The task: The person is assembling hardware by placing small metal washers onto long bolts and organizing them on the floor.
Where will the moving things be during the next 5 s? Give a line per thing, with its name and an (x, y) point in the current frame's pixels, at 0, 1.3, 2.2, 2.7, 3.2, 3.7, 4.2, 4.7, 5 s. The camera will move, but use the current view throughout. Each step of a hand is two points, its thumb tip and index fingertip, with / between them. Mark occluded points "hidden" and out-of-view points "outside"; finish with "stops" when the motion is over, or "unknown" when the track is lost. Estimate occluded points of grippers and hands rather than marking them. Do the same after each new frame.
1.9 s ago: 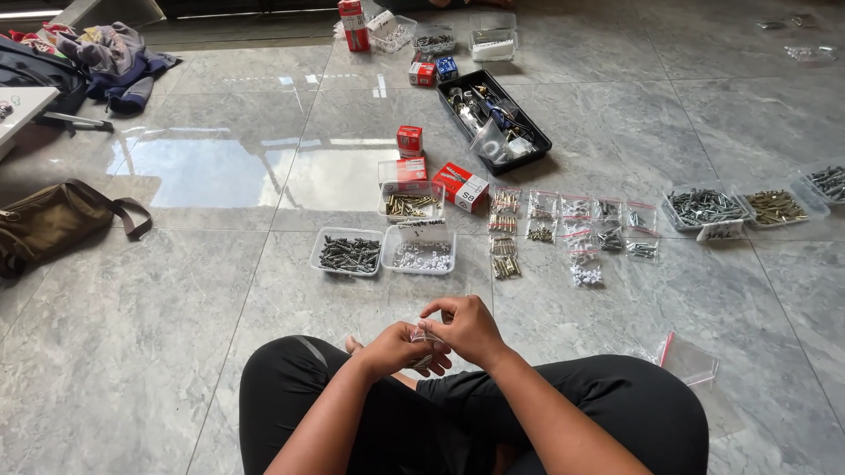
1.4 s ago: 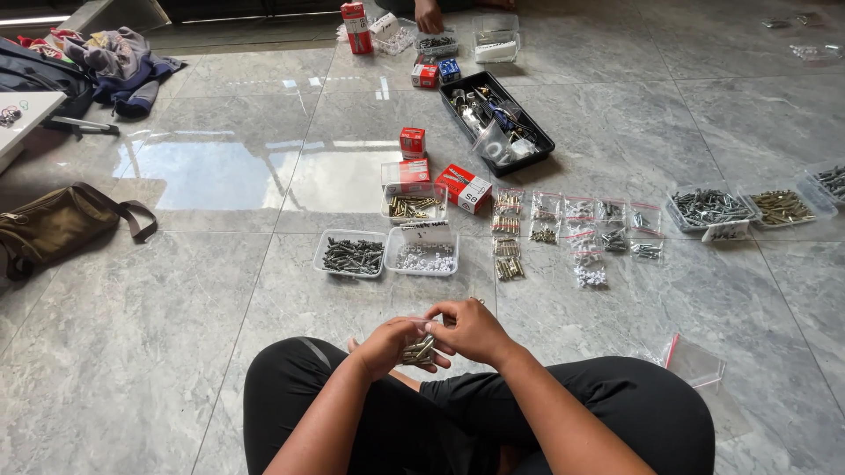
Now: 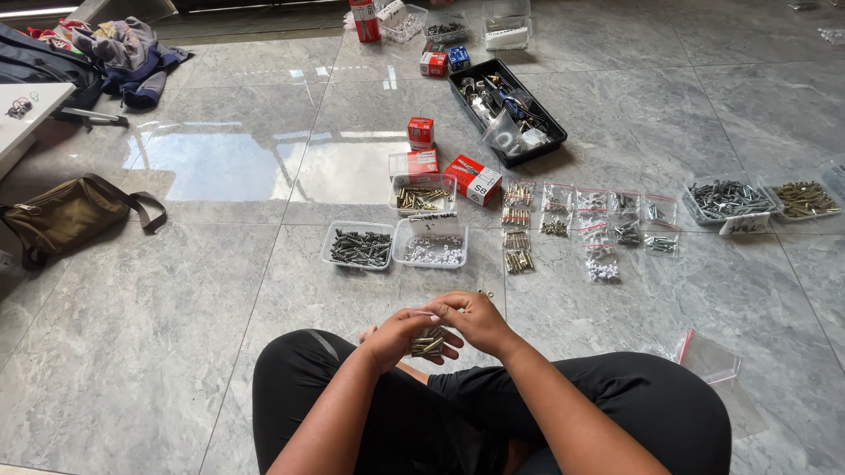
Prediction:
small zip bag of brass bolts: (428, 339) (437, 310) (439, 320) (444, 323) (450, 320) (447, 320) (443, 317) (446, 336) (432, 305)
left hand: (442, 320)/(454, 326) (448, 327)/(455, 308) (445, 317)/(441, 316) (439, 319)/(439, 320) (438, 314)/(437, 314) (438, 319)/(436, 318) (453, 347)/(446, 304) (435, 336)/(464, 320) (443, 321)/(433, 312)
right hand: (428, 306)/(424, 310) (449, 299)/(449, 293) (443, 316)/(446, 314) (450, 314)/(450, 312) (452, 312)/(454, 309) (450, 314)/(454, 313) (447, 316)/(448, 312) (449, 326)/(452, 328) (447, 299)/(442, 287)

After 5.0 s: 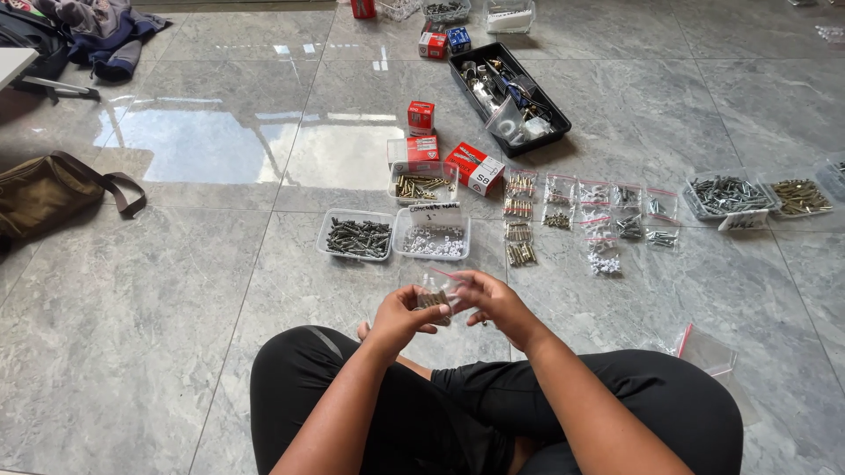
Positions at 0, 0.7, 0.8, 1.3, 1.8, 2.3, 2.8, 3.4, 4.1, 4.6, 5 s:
small zip bag of brass bolts: (437, 298) (523, 257) (529, 272) (520, 270) stops
clear zip bag for washers: (708, 351) (708, 351) (708, 351) (708, 351) (708, 351) (708, 351) (698, 400) (496, 363) (472, 346) (462, 367) (467, 369)
left hand: (450, 315)/(438, 306) (455, 313)/(452, 307) (453, 310)/(452, 303) (456, 308)/(456, 303) (448, 310)/(449, 306) (450, 317)/(449, 315) (460, 332)/(457, 337) (461, 360)/(470, 336) (453, 354)/(452, 353) (463, 365)/(467, 379) (453, 374)/(459, 397)
right hand: (455, 292)/(448, 280) (519, 251)/(521, 252) (532, 261)/(527, 264) (525, 266)/(541, 255) (540, 256)/(552, 259) (711, 357)/(727, 356) (713, 424)/(697, 423) (526, 370)/(526, 375) (492, 329)/(504, 326) (470, 364)/(469, 367) (469, 372)/(466, 358)

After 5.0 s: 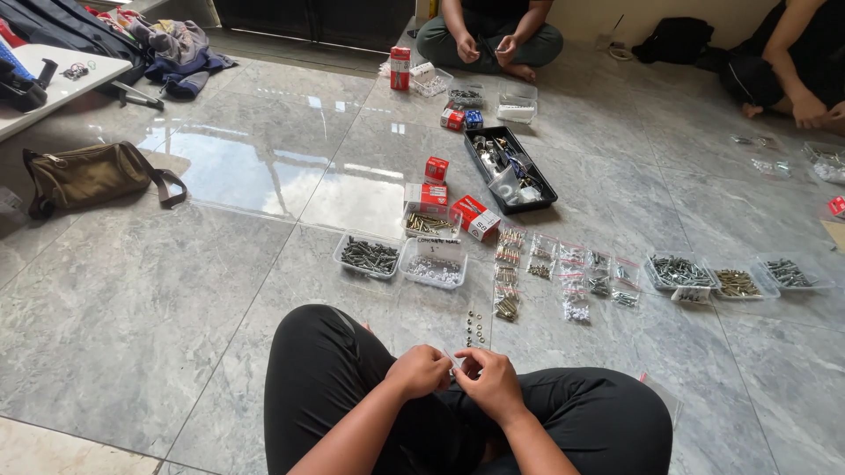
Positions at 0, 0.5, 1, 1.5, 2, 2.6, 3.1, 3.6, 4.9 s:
clear zip bag for washers: (454, 369) (455, 373) (453, 376) (454, 373) (455, 352) (449, 307) (445, 299) (435, 292) (437, 292)
small metal washer nut: (470, 313) (470, 313) (470, 313) (470, 313) (470, 313) (474, 311) (468, 278) (463, 258) hidden
left hand: (444, 367)/(446, 387) (454, 357)/(435, 383) (448, 372)/(440, 377) (466, 413)/(464, 348) (465, 353)/(455, 347) (455, 314)/(451, 303) (453, 302)/(449, 294) (452, 296)/(443, 289) (458, 296)/(444, 296)
right hand: (456, 372)/(454, 360) (466, 372)/(464, 372) (462, 375)/(452, 378) (449, 373)/(452, 372) (469, 344)/(471, 345) (476, 311)/(476, 306) (467, 280)/(467, 277) (463, 260)/(462, 258) (483, 318)/(486, 319)

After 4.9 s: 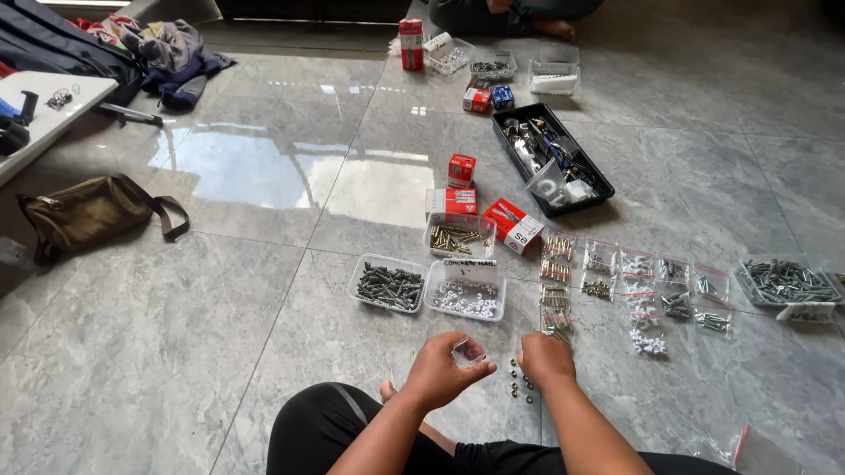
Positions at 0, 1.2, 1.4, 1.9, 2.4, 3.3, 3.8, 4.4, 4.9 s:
small metal washer nut: (512, 362) (512, 362) (511, 363) (500, 318) (506, 307) hidden hidden hidden hidden
small metal washer nut: (525, 368) (525, 368) (525, 368) (525, 368) (525, 368) (526, 371) (526, 372) (516, 354) (473, 354)
right hand: (526, 355)/(531, 355) (513, 344)/(516, 341) (511, 358)/(513, 358) (493, 321)/(498, 316) (505, 312)/(503, 308) (534, 363)/(536, 367) (537, 365)/(542, 369) (520, 352)/(526, 359) (478, 361)/(479, 359)

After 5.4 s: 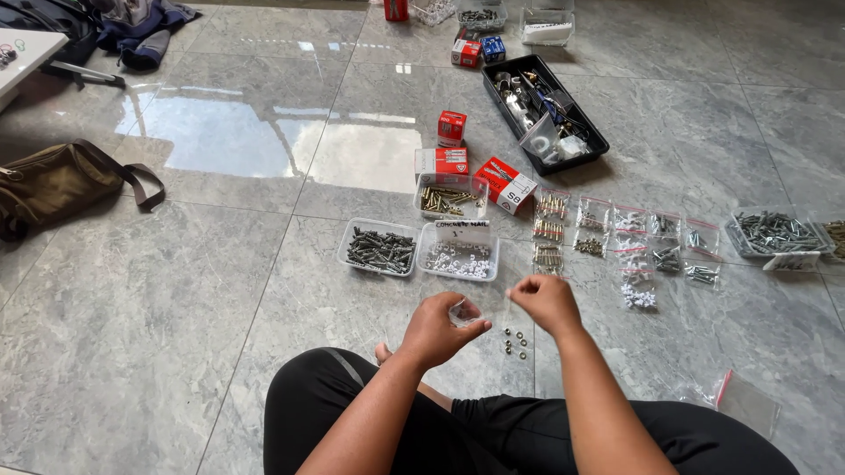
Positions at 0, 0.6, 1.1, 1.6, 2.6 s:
small metal washer nut: (507, 331) (505, 332) (466, 309) hidden hidden
right hand: (509, 296)/(511, 298) (510, 322)/(506, 328) (465, 313)/(465, 303) (516, 335)/(530, 327) (529, 331)/(530, 333)

